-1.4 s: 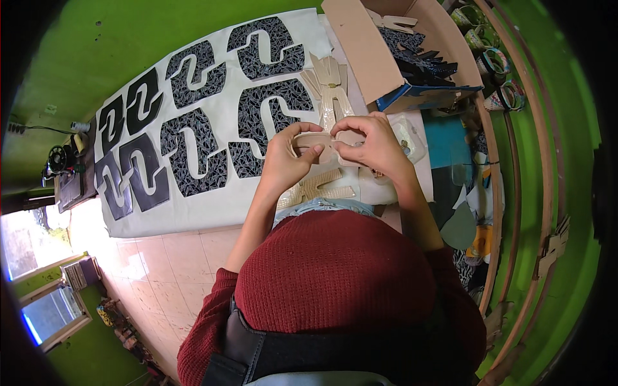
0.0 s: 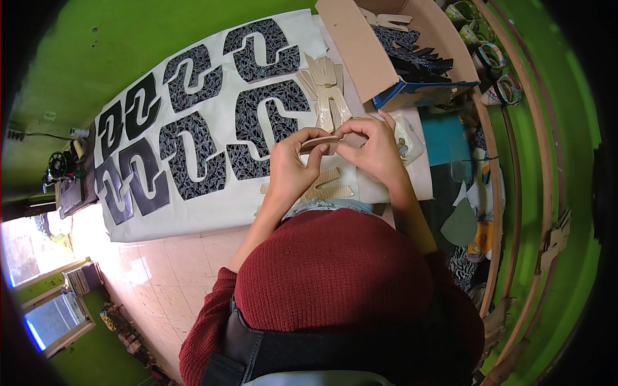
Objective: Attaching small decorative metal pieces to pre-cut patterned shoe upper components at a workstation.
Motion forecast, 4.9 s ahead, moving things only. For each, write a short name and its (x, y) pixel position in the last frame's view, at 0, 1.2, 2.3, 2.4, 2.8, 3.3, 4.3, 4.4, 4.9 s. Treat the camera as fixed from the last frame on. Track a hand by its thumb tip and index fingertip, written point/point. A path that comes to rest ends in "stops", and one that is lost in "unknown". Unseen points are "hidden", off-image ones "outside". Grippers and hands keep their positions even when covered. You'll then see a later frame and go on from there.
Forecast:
beige X-shaped sandal upper with gold ornament: (330, 141) (325, 133) (329, 97) (327, 96) (325, 92) (325, 93) (330, 94) stops
beige X-shaped sandal upper: (309, 190) (309, 190) (309, 190) (309, 190) (309, 190) (309, 190) (303, 190) (305, 192) (316, 178)
left hand: (325, 146)/(323, 138) (243, 121)/(300, 113) (325, 126)/(315, 102) (325, 125)/(313, 102) (323, 136)/(324, 110) (325, 139)/(323, 111) (302, 197)/(297, 183) (304, 195)/(297, 183) (311, 180)/(304, 176)
right hand: (338, 146)/(342, 139) (345, 144)/(341, 136) (342, 126)/(342, 102) (342, 125)/(342, 101) (340, 121)/(335, 95) (339, 120)/(335, 97) (324, 188)/(322, 178) (329, 180)/(326, 174) (419, 139)/(415, 133)

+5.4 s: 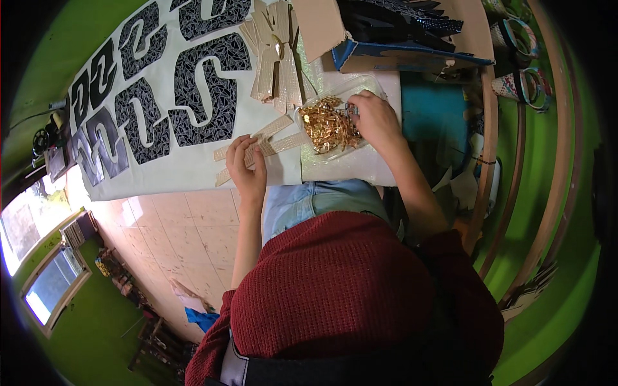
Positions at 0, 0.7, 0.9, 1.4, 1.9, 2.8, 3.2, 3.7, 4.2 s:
beige X-shaped sandal upper: (256, 148) (250, 150) (250, 149) (235, 139) (276, 112) (288, 128) (298, 129) (287, 109) (312, 155)
small silver metal ornament: (353, 109) (349, 99) (365, 104) (370, 121) (348, 113) (310, 131) (318, 118) (358, 105) hidden
left hand: (258, 148)/(255, 141) (262, 156)/(247, 136) (261, 154)/(247, 137) (235, 151)/(234, 148) (270, 120)/(269, 105) (284, 136)/(287, 93) (298, 127)/(299, 91) (279, 118)/(279, 93) (311, 161)/(317, 157)
right hand: (356, 111)/(353, 101) (356, 97)/(347, 96) (372, 102)/(365, 97) (375, 124)/(373, 118) (351, 124)/(352, 109) (318, 137)/(311, 124) (324, 121)/(330, 106) (366, 107)/(364, 92) (370, 105)/(362, 99)

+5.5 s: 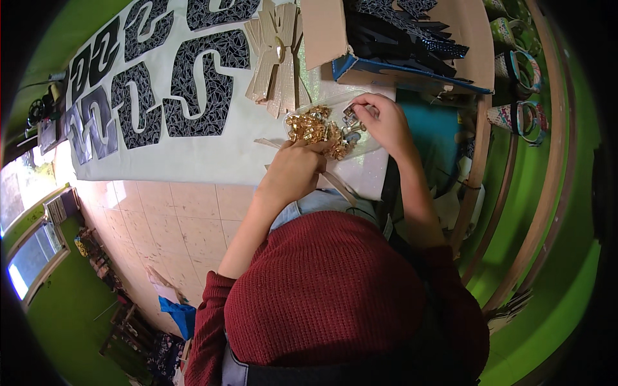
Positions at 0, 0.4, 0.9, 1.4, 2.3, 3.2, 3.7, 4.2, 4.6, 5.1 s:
beige X-shaped sandal upper: (309, 162) (302, 165) (324, 183) (294, 168) (285, 165) (262, 154) (304, 144) (289, 145) (293, 144) (300, 136)
curved gold metal ornament: hidden hidden hidden hidden (340, 130) (357, 122) (319, 145) (298, 164) (308, 160) (316, 157)
left hand: (310, 172)/(318, 170) (303, 174)/(315, 172) (322, 184)/(335, 177) (293, 162)/(307, 156) (289, 165)/(292, 163) (253, 157)/(259, 132) (311, 154)/(316, 139) (284, 191)/(297, 156) (290, 187)/(299, 154) (300, 183)/(303, 146)
right hand: (356, 108)/(355, 102) (358, 118)/(356, 113) (357, 120)/(350, 114) (350, 135)/(347, 130) (348, 127)/(346, 122) (371, 118)/(364, 112) (331, 142)/(322, 129) (314, 155)/(310, 146) (318, 161)/(315, 144) (322, 158)/(314, 139)

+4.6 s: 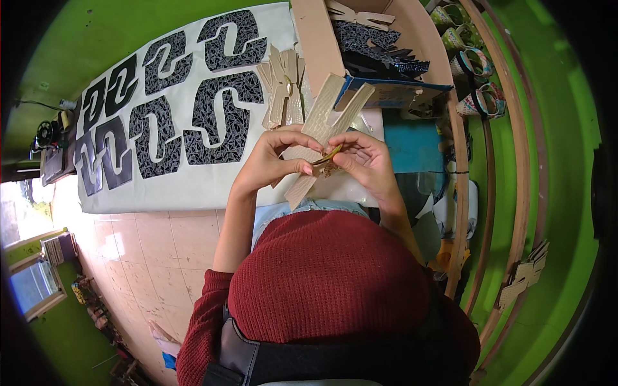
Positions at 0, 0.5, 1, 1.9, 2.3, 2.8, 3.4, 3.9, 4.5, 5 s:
beige X-shaped sandal upper: (315, 143) (319, 137) (316, 139) (314, 149) (327, 156) (326, 154) (316, 143) (313, 137) (316, 99) (310, 109)
left hand: (316, 177)/(319, 152) (323, 175)/(322, 146) (315, 164)/(316, 114) (305, 167)/(321, 98) (328, 170)/(325, 104) (324, 172)/(333, 105) (306, 148)/(310, 134) (295, 144)/(295, 133) (311, 103)/(312, 98) (301, 110)/(307, 99)
right hand: (335, 156)/(331, 142) (337, 153)/(329, 139) (340, 153)/(335, 138) (327, 156)/(327, 143) (333, 157)/(333, 131) (331, 166)/(331, 144) (325, 150)/(330, 143) (326, 146)/(331, 142) (331, 108)/(328, 98) (321, 116)/(329, 95)

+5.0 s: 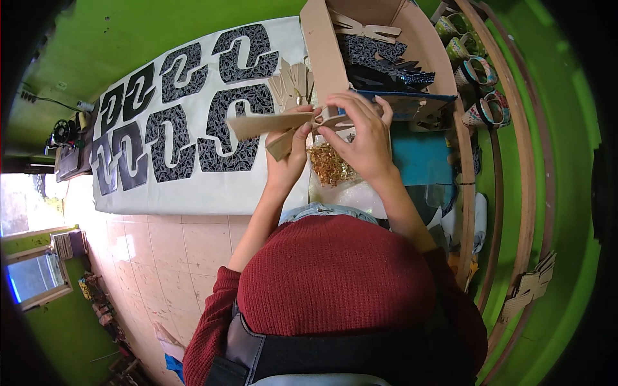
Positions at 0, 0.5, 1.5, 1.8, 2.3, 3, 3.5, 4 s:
beige X-shaped sandal upper: (315, 121) (311, 123) (314, 126) (319, 128) (321, 138) (327, 142) stops
left hand: (307, 121)/(313, 111) (301, 125)/(302, 114) (309, 132)/(312, 126) (311, 127)/(315, 129) (316, 141)/(304, 120) (326, 152)/(320, 129) (327, 152)/(326, 145) (320, 156)/(320, 153)
right hand: (326, 127)/(333, 107) (320, 132)/(322, 122) (317, 138)/(314, 136) (327, 129)/(336, 114) (324, 140)/(332, 128) (334, 140)/(334, 125) (331, 143)/(332, 124) (327, 147)/(330, 129)

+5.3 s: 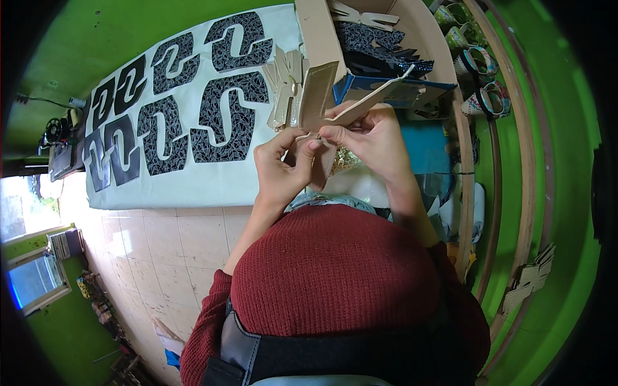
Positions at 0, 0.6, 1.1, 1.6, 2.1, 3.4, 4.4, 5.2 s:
beige X-shaped sandal upper: (318, 134) (316, 134) (316, 137) (319, 131) (311, 120) (285, 91) stops
curved gold metal ornament: hidden hidden hidden hidden (317, 115) (286, 90) stops
left hand: (318, 139)/(312, 136) (317, 140)/(306, 138) (316, 145)/(303, 144) (315, 149)/(307, 133) (302, 137)/(307, 113) (281, 97)/(276, 86) (372, 84)/(367, 78) (374, 97)/(364, 97)
right hand: (322, 130)/(323, 117) (325, 137)/(325, 124) (329, 139)/(325, 133) (332, 125)/(325, 115) (322, 129)/(317, 116) (357, 142)/(353, 133) (385, 33)/(382, 29) (383, 73)/(372, 57)

